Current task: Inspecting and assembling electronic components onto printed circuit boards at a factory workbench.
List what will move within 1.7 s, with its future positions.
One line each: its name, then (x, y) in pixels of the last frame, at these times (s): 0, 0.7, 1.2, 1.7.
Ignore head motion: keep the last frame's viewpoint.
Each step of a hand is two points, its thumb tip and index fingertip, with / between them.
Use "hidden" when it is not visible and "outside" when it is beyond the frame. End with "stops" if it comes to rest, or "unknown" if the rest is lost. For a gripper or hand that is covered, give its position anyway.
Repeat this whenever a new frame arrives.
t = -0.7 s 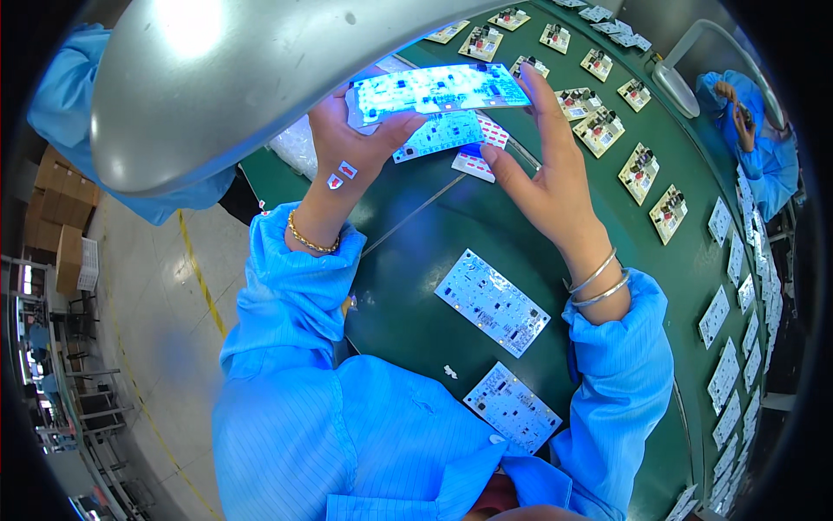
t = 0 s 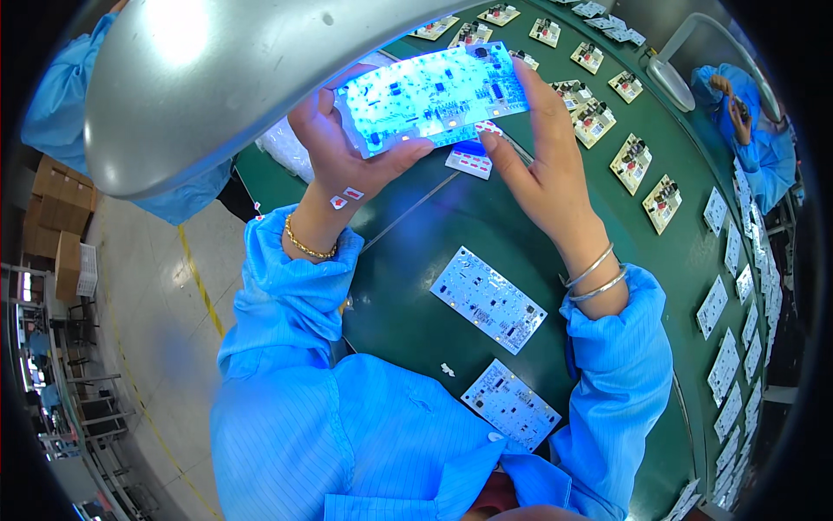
printed circuit board with capacitors and QR label: (432, 96) (456, 111) (470, 120) (488, 149)
left hand: (435, 143)/(331, 52) (366, 69)/(429, 99) (369, 82)/(464, 116) (426, 130)/(454, 147)
right hand: (488, 141)/(516, 66) (517, 131)/(525, 91) (559, 109)/(531, 83) (518, 148)/(538, 89)

